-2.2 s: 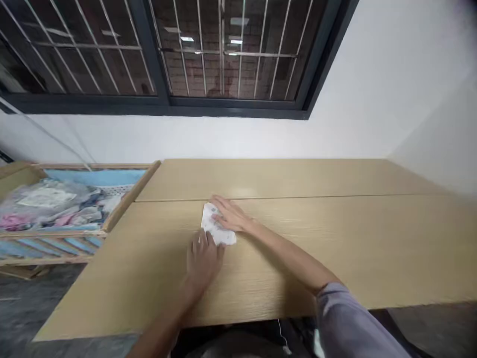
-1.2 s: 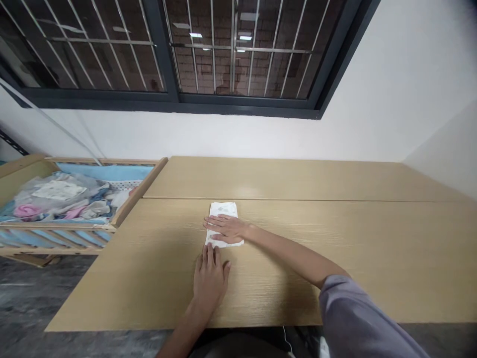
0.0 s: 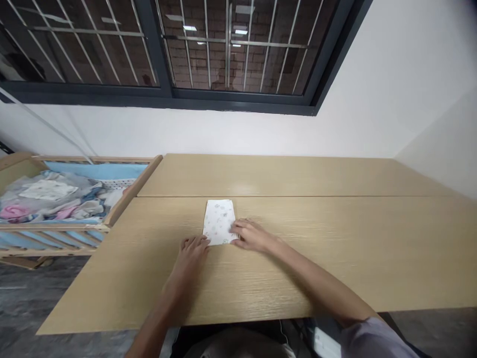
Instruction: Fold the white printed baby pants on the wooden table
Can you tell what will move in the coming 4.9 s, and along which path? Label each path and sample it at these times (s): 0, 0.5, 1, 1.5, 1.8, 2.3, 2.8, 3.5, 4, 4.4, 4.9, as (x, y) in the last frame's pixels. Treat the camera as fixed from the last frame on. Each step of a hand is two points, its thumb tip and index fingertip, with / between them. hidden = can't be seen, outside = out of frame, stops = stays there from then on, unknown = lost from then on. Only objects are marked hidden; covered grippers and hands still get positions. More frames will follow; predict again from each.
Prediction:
white printed baby pants: (220, 222) (220, 226) (221, 218) (221, 216) (221, 216) (221, 216) (221, 217) (224, 213) (224, 221) stops
left hand: (205, 248)/(210, 245) (205, 249)/(209, 250) (207, 209)/(208, 212) (208, 206)/(209, 206) (230, 222)/(220, 203) (224, 226)/(215, 209) (223, 233)/(217, 214) (217, 217)/(214, 210) (217, 225)/(213, 223) (231, 237)/(222, 226) (238, 251)/(229, 238)
right hand: (231, 242)/(228, 234) (236, 245)/(232, 244) (233, 208)/(231, 208) (234, 204)/(233, 197) (223, 224)/(220, 203) (224, 225)/(227, 205) (229, 229)/(227, 208) (231, 203)/(233, 191) (223, 209)/(226, 199) (220, 215)/(215, 203) (220, 240)/(207, 228)

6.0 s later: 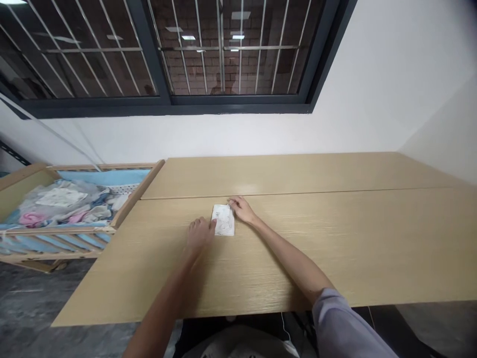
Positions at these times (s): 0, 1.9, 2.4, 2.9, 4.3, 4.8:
white printed baby pants: (224, 221) hidden hidden (198, 270) (232, 228) (229, 229)

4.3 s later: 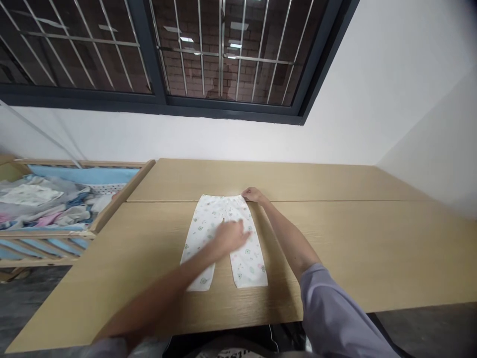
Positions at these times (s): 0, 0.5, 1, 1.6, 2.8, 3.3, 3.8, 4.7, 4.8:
white printed baby pants: (224, 235) (221, 237) (216, 235) (204, 247) (202, 240) stops
left hand: (248, 230)/(239, 231) (268, 278)/(259, 282) unknown
right hand: (242, 195)/(244, 196) (240, 198)/(242, 197) (227, 191)/(228, 186) (205, 196)/(204, 192) (181, 281)/(164, 267) (190, 285)/(175, 271) (198, 226)/(191, 215) (210, 296)/(201, 282) (214, 318)/(207, 289)

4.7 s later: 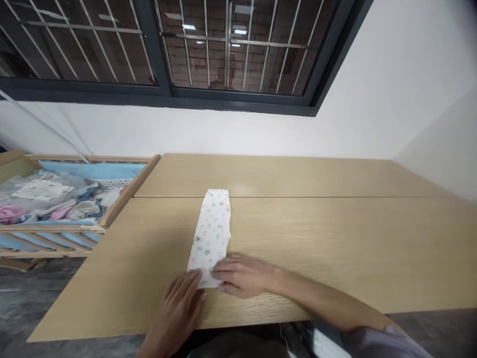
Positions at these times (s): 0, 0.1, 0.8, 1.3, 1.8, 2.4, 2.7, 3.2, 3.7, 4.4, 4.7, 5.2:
white printed baby pants: (212, 237) (213, 239) (221, 250) (219, 231) (221, 227) (221, 227) (221, 227) (221, 227) (219, 226) (222, 225) (222, 219) (221, 219)
left hand: (202, 296)/(205, 276) (206, 308)/(209, 285) (204, 298)/(210, 289) (208, 212)/(208, 210) (218, 222)/(212, 215) (234, 264)/(219, 252) (232, 263)/(218, 245) (230, 262)/(218, 245) (207, 253)/(211, 249) (208, 226)/(208, 230) (208, 210)/(209, 211) (218, 213)/(212, 199)
right hand: (221, 292)/(211, 278) (225, 314)/(216, 285) (237, 300)/(226, 295) (228, 209)/(226, 209) (225, 205)/(222, 198) (206, 254)/(194, 240) (210, 233)/(200, 221) (216, 214)/(208, 201) (233, 249)/(228, 241) (236, 226)/(232, 228) (234, 209)/(232, 207) (225, 217)/(225, 202)

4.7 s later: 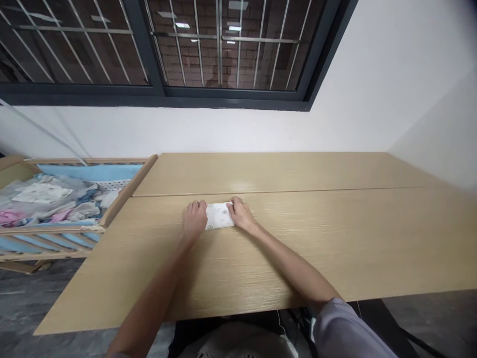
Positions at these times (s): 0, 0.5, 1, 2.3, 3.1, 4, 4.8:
left hand: (204, 207)/(205, 208) (214, 209)/(208, 196) (218, 221)/(208, 206) (213, 218)/(209, 211) (217, 230)/(210, 230) (234, 251)/(224, 234) (216, 215)/(211, 218)
right hand: (230, 205)/(228, 204) (221, 213)/(220, 198) (220, 228)/(222, 205) (227, 200)/(228, 190) (219, 209)/(218, 200) (216, 216)/(208, 205) (222, 213)/(224, 208)

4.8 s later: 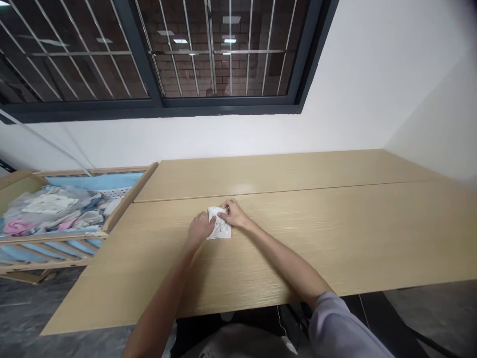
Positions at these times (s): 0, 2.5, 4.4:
white printed baby pants: (219, 223) (184, 284) (220, 230)
left hand: (214, 217)/(210, 220) (124, 255)/(118, 249) unknown
right hand: (220, 214)/(222, 210) (214, 248)/(214, 237) (238, 191)/(239, 190)

